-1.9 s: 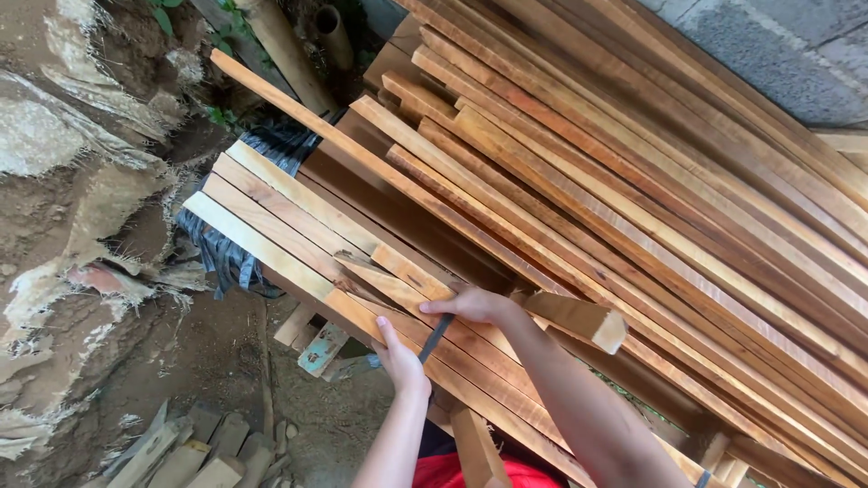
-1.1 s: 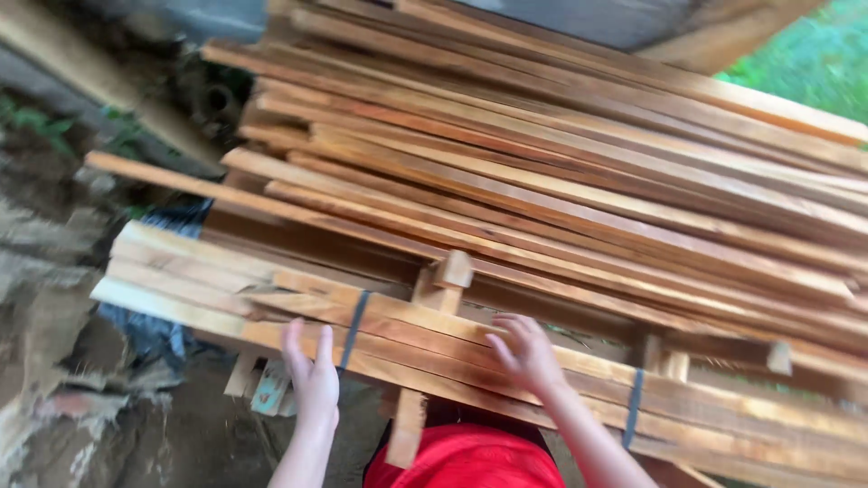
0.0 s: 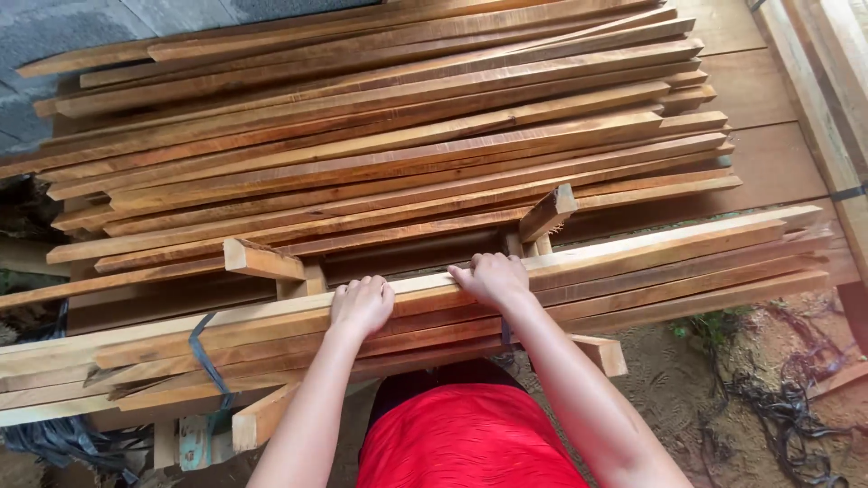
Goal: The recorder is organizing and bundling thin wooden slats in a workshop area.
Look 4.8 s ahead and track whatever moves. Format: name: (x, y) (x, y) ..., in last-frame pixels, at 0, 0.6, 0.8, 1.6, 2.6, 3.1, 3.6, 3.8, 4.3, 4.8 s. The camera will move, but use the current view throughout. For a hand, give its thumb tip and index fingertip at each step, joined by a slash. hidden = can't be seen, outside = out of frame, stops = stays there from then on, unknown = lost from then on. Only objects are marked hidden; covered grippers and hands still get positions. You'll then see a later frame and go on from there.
bundle of wooden slats tied with two black straps: (387, 325) (373, 361) (371, 355) (390, 342) (411, 346) (397, 364) (385, 363) (383, 362) (349, 370) (330, 369)
left hand: (388, 287)/(381, 291) (403, 383)/(384, 327) (396, 374)/(381, 333) (468, 283)/(455, 289) (550, 294)/(532, 302) (464, 373)/(446, 313) (442, 367)/(436, 338) (443, 367)/(437, 337) (286, 362)/(255, 338) (195, 402)/(226, 389)
right hand: (450, 273)/(478, 277) (455, 360)/(481, 312) (465, 379)/(477, 320) (469, 358)/(489, 321) (532, 323)/(514, 317) (457, 339)/(475, 314) (427, 324)/(469, 342) (427, 320)/(471, 346) (338, 330)/(355, 326) (183, 395)/(216, 351)

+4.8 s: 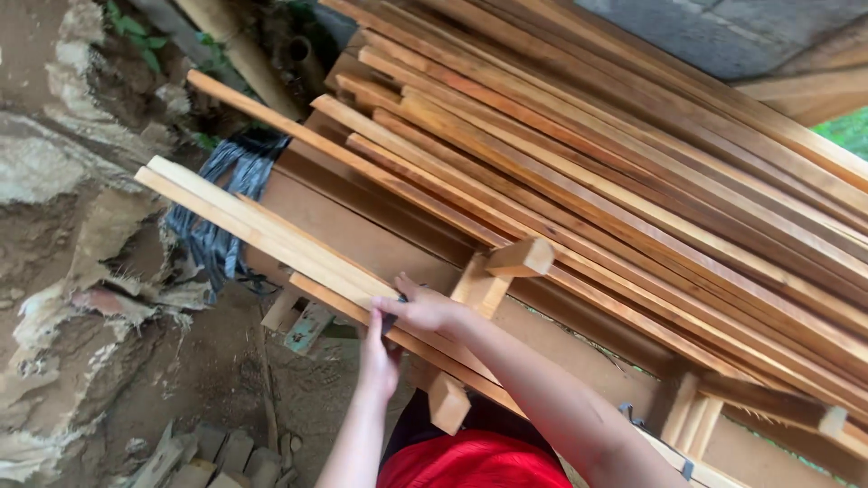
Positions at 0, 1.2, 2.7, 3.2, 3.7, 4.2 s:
bundle of wooden slats tied with two black straps: (502, 384) (507, 386) (506, 368) (519, 375) (551, 386) (577, 403)
left hand: (371, 313)/(378, 309) (420, 405)/(425, 405) (505, 390)/(503, 381) (513, 389)/(518, 391) (700, 436)/(681, 422) (715, 466)/(671, 421)
right hand: (376, 305)/(398, 276) (541, 337)/(536, 348) (554, 364)/(566, 375) (563, 365)/(585, 358) (644, 486)/(620, 480) (683, 482)/(647, 466)

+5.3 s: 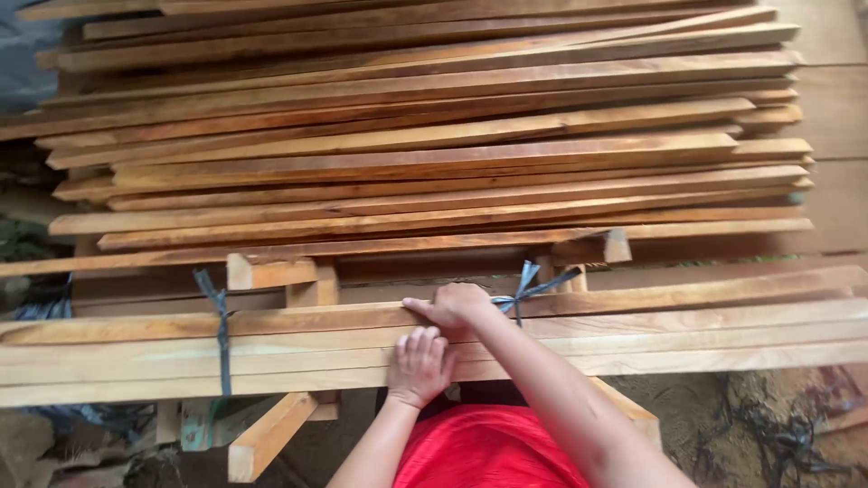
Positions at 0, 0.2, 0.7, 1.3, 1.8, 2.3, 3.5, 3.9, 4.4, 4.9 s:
bundle of wooden slats tied with two black straps: (380, 347) (364, 344) (346, 356) (296, 356) (280, 344) (259, 345) (322, 342) (358, 342) (363, 348) (372, 373)
left hand: (454, 350)/(440, 338) (454, 352)/(439, 340) (426, 354)/(422, 350) (189, 376)/(226, 366) (212, 360)/(247, 350) (191, 353)/(229, 350) (251, 424)/(272, 413) (367, 388)/(381, 383) (324, 379)/(344, 359) (327, 397)/(346, 371)
right hand: (403, 302)/(442, 313) (395, 309)/(430, 311) (381, 321)/(389, 301) (177, 334)/(231, 309) (159, 327)/(226, 313) (128, 324)/(203, 297) (279, 337)/(285, 318) (444, 316)/(459, 290) (448, 334)/(463, 296) (458, 358)/(478, 308)

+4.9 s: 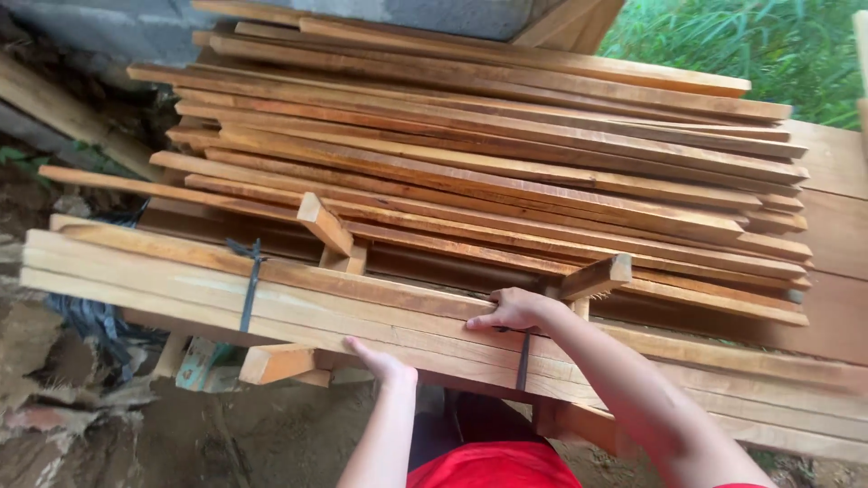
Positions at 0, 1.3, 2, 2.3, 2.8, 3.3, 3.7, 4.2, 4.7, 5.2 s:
bundle of wooden slats tied with two black straps: (391, 325) (773, 461) outside outside outside outside outside outside outside outside
left hand: (346, 337)/(362, 331) (668, 417)/(627, 384) outside outside outside outside outside outside outside outside
right hand: (469, 327)/(493, 303) outside outside outside outside outside outside outside outside outside

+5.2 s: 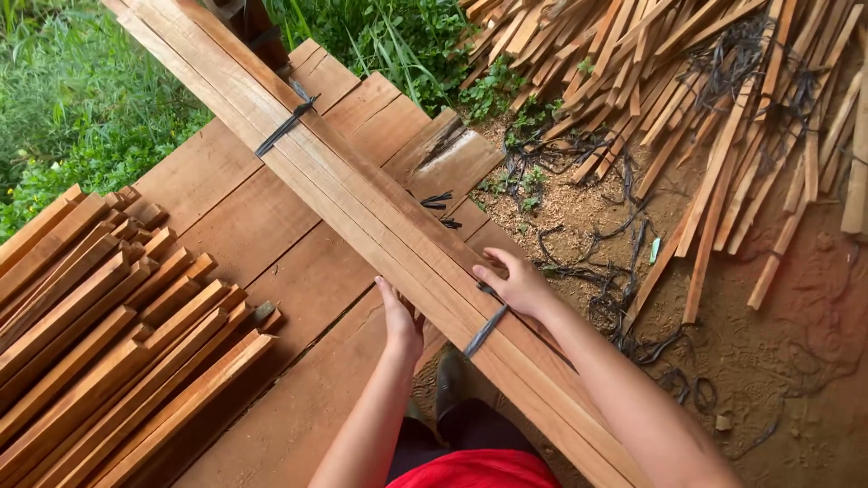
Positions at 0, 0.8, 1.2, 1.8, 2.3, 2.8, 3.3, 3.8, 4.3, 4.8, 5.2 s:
bundle of wooden slats tied with two black straps: (391, 237) (386, 205) (397, 196) (416, 199) (437, 198) (430, 195) (441, 190) (413, 183) (343, 192) (366, 212) (377, 227)
left hand: (381, 280)/(404, 277) (551, 375)/(511, 361) (552, 357)/(508, 355) (547, 353)/(515, 342) (548, 349)/(515, 345) (546, 352)/(517, 339) (531, 343)/(512, 329) (528, 346)/(505, 333) (419, 328)/(411, 318) (354, 252)/(350, 255) (356, 237)/(356, 238)
right hand: (475, 267)/(486, 248) (624, 364)/(642, 364) (617, 357)/(640, 362) (836, 423)/(813, 408) (864, 481)/(812, 463) (842, 480)/(803, 459) (831, 476)/(784, 440) (813, 466)/(772, 448) (726, 375)/(710, 352) (426, 255)/(444, 217) (408, 233)/(429, 211)

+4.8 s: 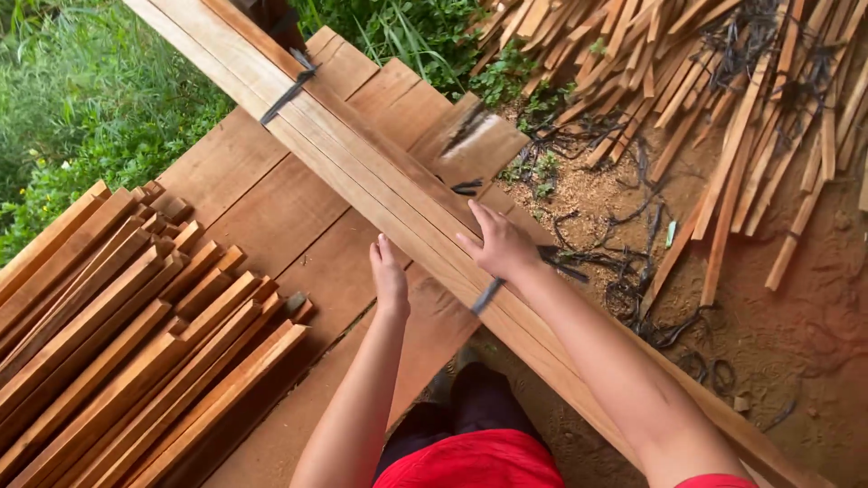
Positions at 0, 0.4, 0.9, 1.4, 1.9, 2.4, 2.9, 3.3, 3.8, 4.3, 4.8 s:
bundle of wooden slats tied with two black straps: (393, 197) (403, 213) (409, 208) (403, 204) (382, 171) (382, 183) (382, 177) (378, 177) (375, 171) (374, 172) (352, 147)
left hand: (382, 238)/(376, 242) (383, 223)/(381, 225) (380, 214)/(377, 217) (375, 212)/(373, 215) (348, 178)/(358, 178) (356, 192)/(354, 191) (350, 189)/(350, 189) (351, 186)/(352, 188) (341, 187)/(355, 193) (350, 183)/(351, 186) (419, 216)/(398, 227)
right hand: (458, 236)/(472, 198) (436, 216)/(454, 194) (432, 206)/(441, 178) (431, 204)/(442, 184) (399, 162)/(412, 151) (397, 178)/(416, 151) (393, 168)/(413, 148) (390, 161)/(402, 146) (390, 152)/(395, 161) (382, 162)/(394, 156) (432, 193)/(438, 154)

